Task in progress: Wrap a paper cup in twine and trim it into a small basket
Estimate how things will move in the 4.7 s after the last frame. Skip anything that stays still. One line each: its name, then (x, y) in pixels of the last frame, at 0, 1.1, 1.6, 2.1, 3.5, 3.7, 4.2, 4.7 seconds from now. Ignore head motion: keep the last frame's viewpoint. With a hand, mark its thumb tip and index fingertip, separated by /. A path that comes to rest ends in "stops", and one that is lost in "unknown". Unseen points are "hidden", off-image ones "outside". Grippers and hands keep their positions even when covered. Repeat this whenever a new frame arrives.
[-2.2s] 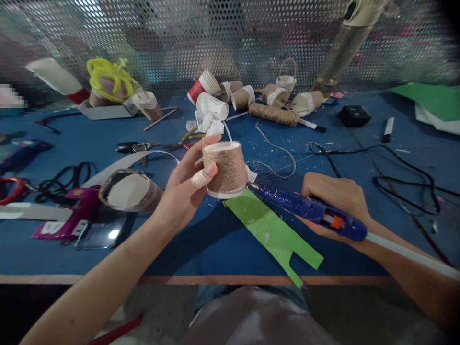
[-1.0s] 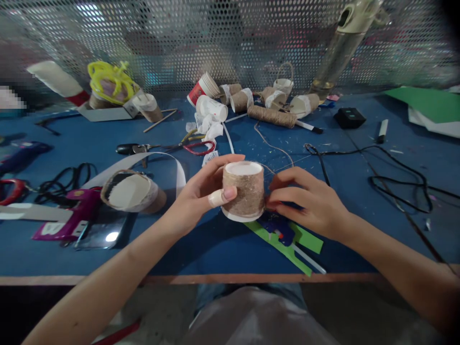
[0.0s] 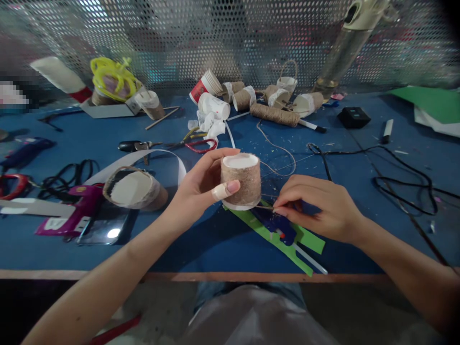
twine-wrapped paper cup: (241, 181) (247, 188) (248, 189) (249, 187) (210, 151) (174, 135) (210, 147) (205, 144)
blue hot glue gun with red trigger: (277, 223) (277, 223) (277, 223) (277, 223) (277, 223) (277, 223) (273, 219) (301, 226)
left hand: (242, 186)/(241, 158) (245, 192)/(246, 164) (243, 191)/(246, 165) (242, 188)/(247, 161) (192, 141)/(210, 136) (152, 128)/(182, 111) (189, 140)/(209, 132) (187, 138)/(207, 129)
right hand: (278, 211)/(278, 212) (275, 203)/(280, 207) (274, 202)/(280, 205) (274, 199)/(277, 202) (282, 220)/(267, 208) (285, 208)/(277, 208) (301, 215)/(273, 211) (323, 219)/(297, 211)

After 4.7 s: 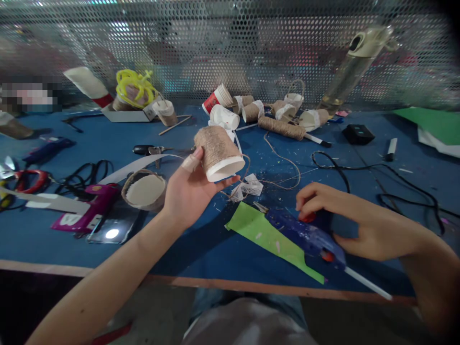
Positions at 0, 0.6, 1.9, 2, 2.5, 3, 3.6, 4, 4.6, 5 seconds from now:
twine-wrapped paper cup: (218, 153) (230, 176) (236, 183) stops
blue hot glue gun with red trigger: (308, 238) (332, 212) (303, 240) (303, 240) (304, 241) (307, 234) (310, 233) (311, 237) (309, 241) (312, 234)
left hand: (203, 147)/(221, 140) (226, 166)/(234, 154) (251, 188)/(240, 164) (251, 187)/(239, 164) (251, 188)/(238, 164) (245, 182)/(236, 161) (240, 181)/(238, 159) (239, 180)/(237, 158) (240, 178)/(240, 164) (235, 173)/(241, 160)
right hand: (328, 232)/(303, 222) (300, 214)/(311, 211) (293, 227)/(304, 230) (294, 224)/(304, 230) (295, 224)/(304, 230) (299, 212)/(308, 225) (299, 210)/(310, 224) (299, 212)/(309, 226) (298, 215)/(308, 229) (301, 211)/(313, 226)

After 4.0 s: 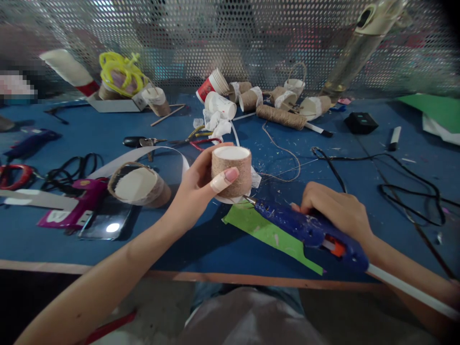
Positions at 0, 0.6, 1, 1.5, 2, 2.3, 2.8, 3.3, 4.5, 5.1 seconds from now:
twine-wrapped paper cup: (231, 173) (235, 174) (232, 173) (232, 174) (232, 174) (232, 175) (232, 176) (231, 175) (231, 174) (220, 160)
blue hot glue gun with red trigger: (311, 231) (309, 235) (312, 228) (314, 229) (316, 229) (318, 228) (320, 230) (320, 228) (319, 223) (278, 229)
left hand: (235, 171)/(232, 148) (236, 169)/(235, 155) (229, 164)/(237, 150) (225, 162)/(238, 151) (224, 160)/(238, 154) (220, 159)/(237, 157) (220, 159)/(238, 157) (219, 158)/(237, 156) (219, 158)/(235, 155) (212, 156)/(214, 135)
right hand: (299, 205)/(309, 219) (298, 208)/(308, 222) (301, 204)/(313, 218) (301, 205)/(313, 218) (302, 203)/(315, 218) (301, 202)/(315, 217) (300, 201)/(317, 219) (301, 201)/(317, 218) (301, 201)/(318, 217) (298, 226)/(272, 214)

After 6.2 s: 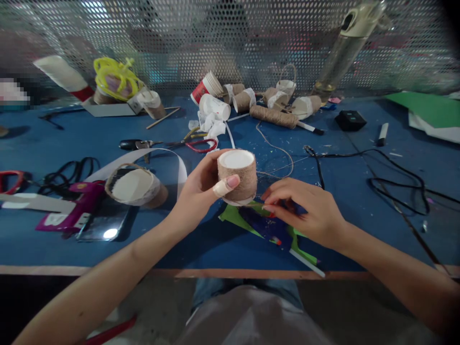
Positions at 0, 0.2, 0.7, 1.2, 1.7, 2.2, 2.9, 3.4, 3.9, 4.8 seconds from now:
twine-wrapped paper cup: (237, 176) (237, 177) (238, 178) (240, 181) (242, 183) (244, 185) (244, 185) (246, 186) (246, 186) (236, 176)
left hand: (240, 180)/(237, 157) (240, 181)/(237, 157) (242, 183)/(236, 157) (242, 183)/(239, 160) (243, 187)/(242, 162) (245, 191)/(245, 163) (240, 187)/(243, 162) (238, 185)/(246, 161) (238, 186)/(248, 161) (227, 166)/(235, 150)
right hand: (267, 208)/(267, 206) (265, 212)/(264, 206) (267, 207)/(267, 209) (268, 204)/(269, 206) (267, 203)/(270, 206) (267, 205)/(270, 207) (270, 203)/(272, 205) (270, 202)/(273, 204) (271, 203)/(274, 206) (283, 198)/(275, 196)

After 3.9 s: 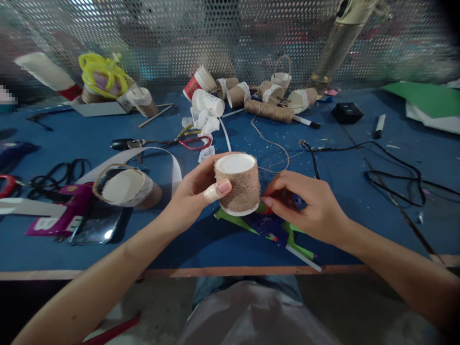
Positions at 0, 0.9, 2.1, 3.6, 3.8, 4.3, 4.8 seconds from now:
twine-wrapped paper cup: (238, 183) (228, 174) (207, 161) (217, 168) (218, 168) (219, 170) (221, 171)
blue hot glue gun with red trigger: (267, 224) (267, 224) (267, 223) (311, 202) (312, 207) (312, 213) (310, 216)
left hand: (229, 184)/(240, 158) (217, 164)/(228, 147) (196, 146)/(207, 138) (202, 157)/(218, 141) (205, 159)/(219, 143) (206, 159)/(221, 144) (210, 158)/(221, 142)
right hand: (266, 200)/(269, 203) (277, 195)/(269, 193) (295, 219)/(270, 216) (288, 206)/(300, 204) (290, 208)/(304, 208) (293, 202)/(305, 207) (292, 206)/(303, 210)

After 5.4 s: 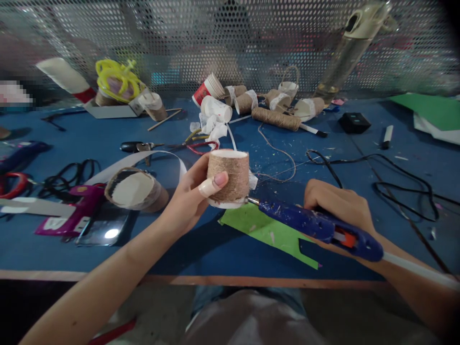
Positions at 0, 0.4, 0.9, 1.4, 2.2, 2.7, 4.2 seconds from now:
twine-wrapped paper cup: (229, 178) (228, 179) (234, 181) (237, 190) (252, 208) (264, 226) (247, 193)
blue hot glue gun with red trigger: (316, 224) (316, 226) (310, 214) (306, 214) (277, 234) stops
left hand: (227, 174)/(232, 157) (222, 174)/(233, 160) (242, 203)/(234, 156) (244, 211)/(248, 164) (250, 216)/(256, 196) (259, 240)/(275, 237) (251, 213)/(247, 168)
right hand: (304, 210)/(315, 220) (304, 208)/(314, 219) (301, 211)/(313, 213) (307, 212)/(313, 212) (293, 222)/(273, 212) (274, 224)/(264, 189) (275, 213)/(275, 217)

